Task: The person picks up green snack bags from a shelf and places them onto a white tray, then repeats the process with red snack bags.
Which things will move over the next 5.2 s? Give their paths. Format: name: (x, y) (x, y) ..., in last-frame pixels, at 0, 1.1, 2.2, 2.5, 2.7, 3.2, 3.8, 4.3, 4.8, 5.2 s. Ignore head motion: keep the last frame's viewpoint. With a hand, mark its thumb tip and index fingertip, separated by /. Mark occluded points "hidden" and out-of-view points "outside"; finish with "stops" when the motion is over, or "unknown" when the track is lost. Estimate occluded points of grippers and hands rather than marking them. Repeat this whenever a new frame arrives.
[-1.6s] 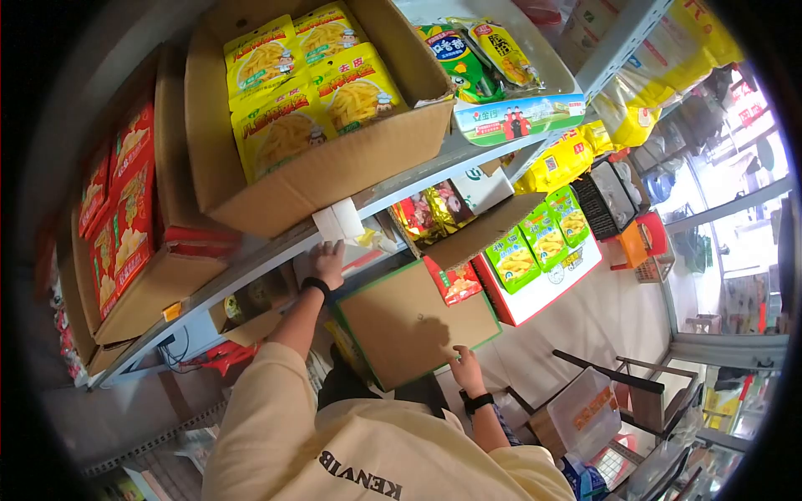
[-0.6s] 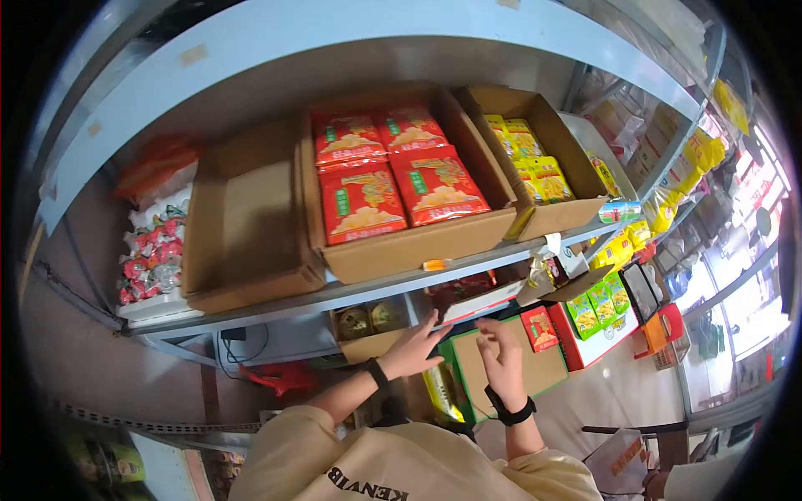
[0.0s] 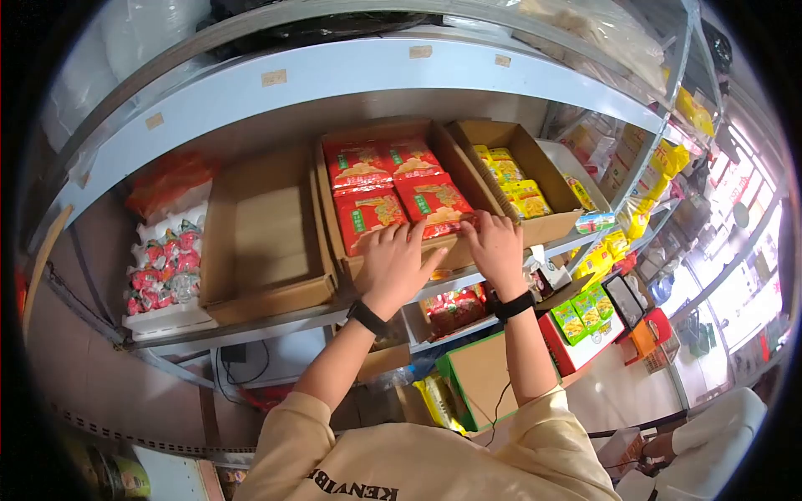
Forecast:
red snack bag: (435, 204) (527, 360) (502, 357) stops
red snack bag: (357, 165) (357, 165) (357, 165) (357, 165) (357, 165) (357, 165) (357, 165) (360, 174) (380, 166) (410, 184)
left hand: (436, 249)/(422, 221) (508, 356)/(512, 353) (488, 347)/(486, 345) (491, 347)/(488, 343) (494, 356)/(487, 353) (491, 335)/(494, 321) (358, 174)/(364, 166) (352, 162)/(351, 168) (351, 163)/(357, 172) (385, 189)/(395, 189)
right hand: (467, 224)/(481, 216) (568, 371)/(559, 364) (526, 365)/(524, 364) (531, 361)/(526, 360) (538, 366)/(532, 365) (530, 329)/(524, 326) (432, 167)/(422, 156) (385, 156)/(381, 165) (422, 158)/(416, 156) (464, 196)/(453, 191)

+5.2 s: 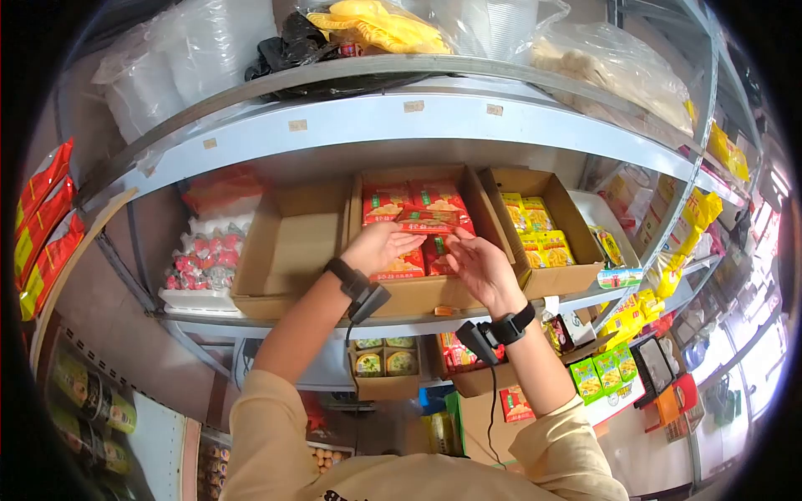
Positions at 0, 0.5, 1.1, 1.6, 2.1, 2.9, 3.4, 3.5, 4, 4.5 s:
red snack bag: (429, 223) (495, 290) (520, 433) (485, 419) (488, 414) stops
red snack bag: (440, 256) (440, 256) (440, 256) (440, 256) (440, 256) (440, 256) (440, 256) (451, 248) (456, 252) (473, 287)
left hand: (400, 224)/(411, 226) (477, 321)/(477, 292) (508, 432)/(510, 435) (469, 412)/(469, 409) (474, 407)/(471, 405) (455, 373)/(460, 354) (448, 283)/(437, 260) (449, 284)/(436, 263) (440, 264)/(440, 253) (447, 323)/(446, 306)
right hand: (466, 238)/(458, 232) (528, 326)/(516, 320) (538, 450)/(536, 445) (499, 424)/(497, 424) (501, 425)/(499, 423) (505, 368)/(505, 354) (472, 276)/(487, 264) (472, 274)/(486, 264) (494, 257)/(492, 251) (509, 326)/(511, 313)

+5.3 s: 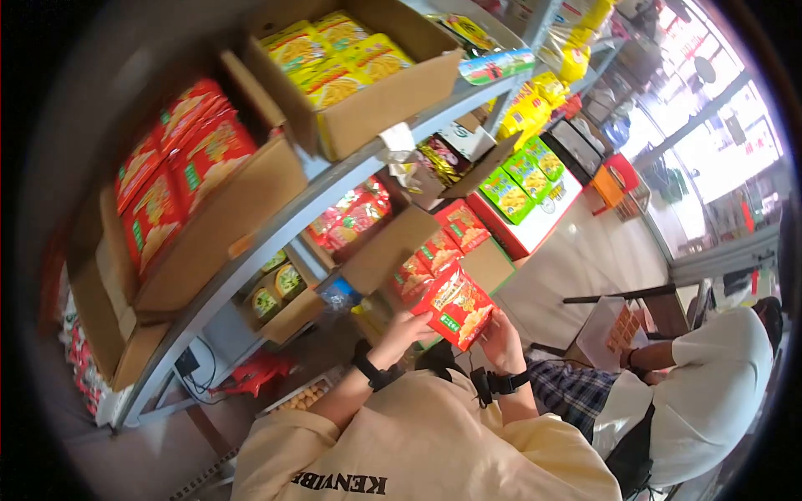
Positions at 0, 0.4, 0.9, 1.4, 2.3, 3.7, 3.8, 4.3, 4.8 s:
red snack bag: (454, 306) (486, 309) (489, 279) (489, 267) stops
red snack bag: (153, 220) (153, 220) (153, 220) (153, 220) (153, 220) (147, 236) (152, 244) (239, 285) (408, 298)
left hand: (429, 311)/(440, 311) (461, 301)/(465, 302) (472, 272)/(473, 274) (473, 263)/(471, 263) (280, 319)/(278, 271) (126, 310)/(114, 304) (127, 339)/(144, 325) (199, 324)/(202, 293) (357, 295)/(383, 281)
right hand: (496, 311)/(487, 306) (516, 321)/(511, 316) (518, 287)/(514, 282) (515, 277)/(516, 274) (367, 286)/(353, 257) (145, 216)/(131, 213) (156, 235)/(140, 221) (277, 292)/(264, 293) (476, 293)/(453, 300)

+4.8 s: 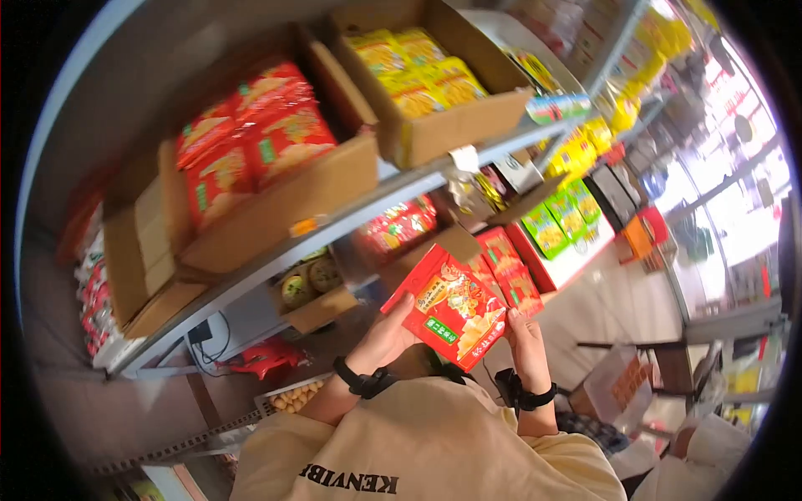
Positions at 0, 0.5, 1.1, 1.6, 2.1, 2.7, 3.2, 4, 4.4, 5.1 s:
red snack bag: (449, 307) (513, 335) (493, 313) stops
red snack bag: (207, 133) (207, 133) (207, 133) (207, 133) (207, 133) (207, 133) (211, 128) (163, 139) (335, 302) (450, 358)
left hand: (408, 294)/(431, 286) (492, 319)/(497, 322) (472, 309)/(474, 307) (473, 310)/(473, 308) (452, 304)/(455, 290) (117, 205)/(148, 180) (154, 139)/(170, 137) (100, 179)/(127, 159) (253, 320)/(278, 306) (432, 349)/(434, 349)
right hand: (513, 312)/(490, 316) (549, 347)/(537, 347) (517, 325)/(514, 325) (517, 328)/(516, 327) (495, 292)/(490, 286) (154, 142)/(165, 134) (194, 107)/(194, 116) (144, 154)/(145, 147) (390, 349)/(395, 314) (479, 374)/(477, 372)

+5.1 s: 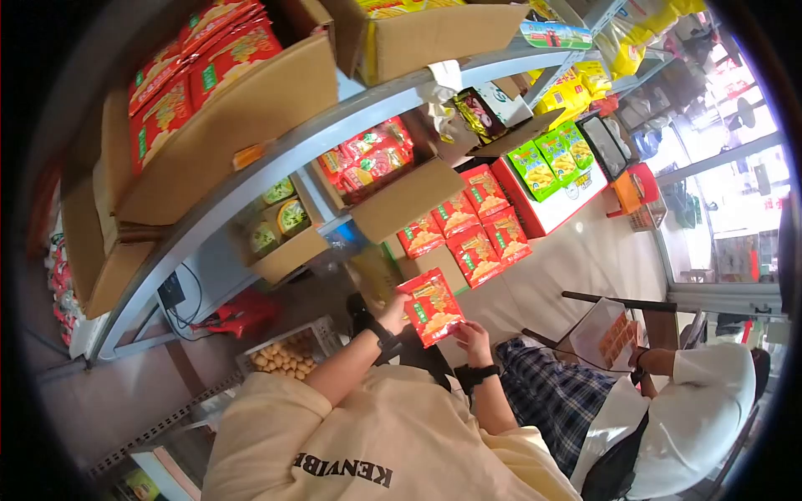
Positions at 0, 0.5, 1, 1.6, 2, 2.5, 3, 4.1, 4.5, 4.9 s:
red snack bag: (431, 306) (439, 280) stops
red snack bag: (219, 21) (219, 21) (219, 21) (219, 21) (219, 18) (234, 9) (225, 16) (488, 278) (506, 302) (486, 243)
left hand: (411, 296)/(413, 296) (420, 273)/(422, 271) (400, 280)/(406, 272) unknown
right hand: (463, 324)/(460, 322) (468, 297)/(464, 294) (465, 291)/(454, 286) unknown

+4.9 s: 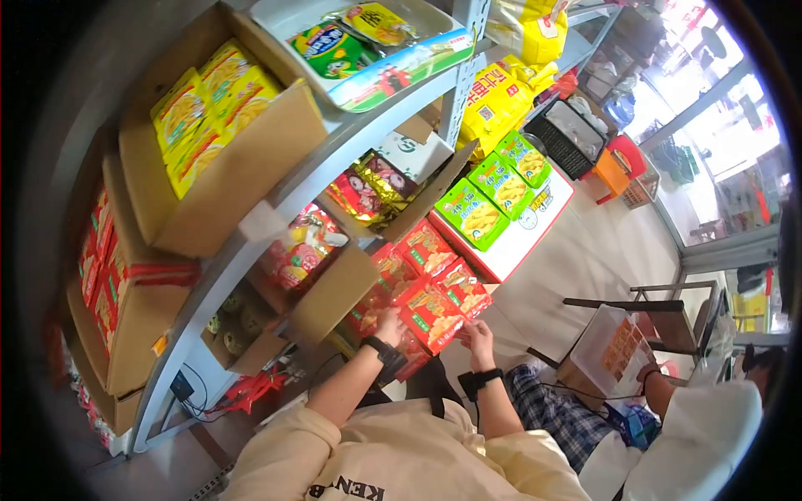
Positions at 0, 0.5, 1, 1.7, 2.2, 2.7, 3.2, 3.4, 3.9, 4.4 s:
red snack bag: (430, 313) (428, 253) stops
red snack bag: (126, 268) (126, 268) (126, 268) (126, 268) (126, 268) (120, 268) (128, 332) (190, 380) (288, 405) (385, 402)
left hand: (397, 305)/(400, 303) (393, 250)/(392, 245) (411, 252)/(402, 246) (201, 425)/(203, 397) (98, 399)/(83, 365) (102, 366)/(92, 342) (101, 422)/(89, 397) (136, 430)/(138, 403) (235, 438)/(247, 416) (339, 409)/(360, 396)
right hand: (467, 322)/(466, 324) (457, 260)/(456, 260) (457, 271)/(456, 267) (240, 403)/(236, 394) (99, 339)/(103, 320) (99, 312)/(101, 294) (110, 398)/(96, 382) (179, 440)/(164, 400) (315, 446)/(312, 442) (415, 435)/(413, 423)

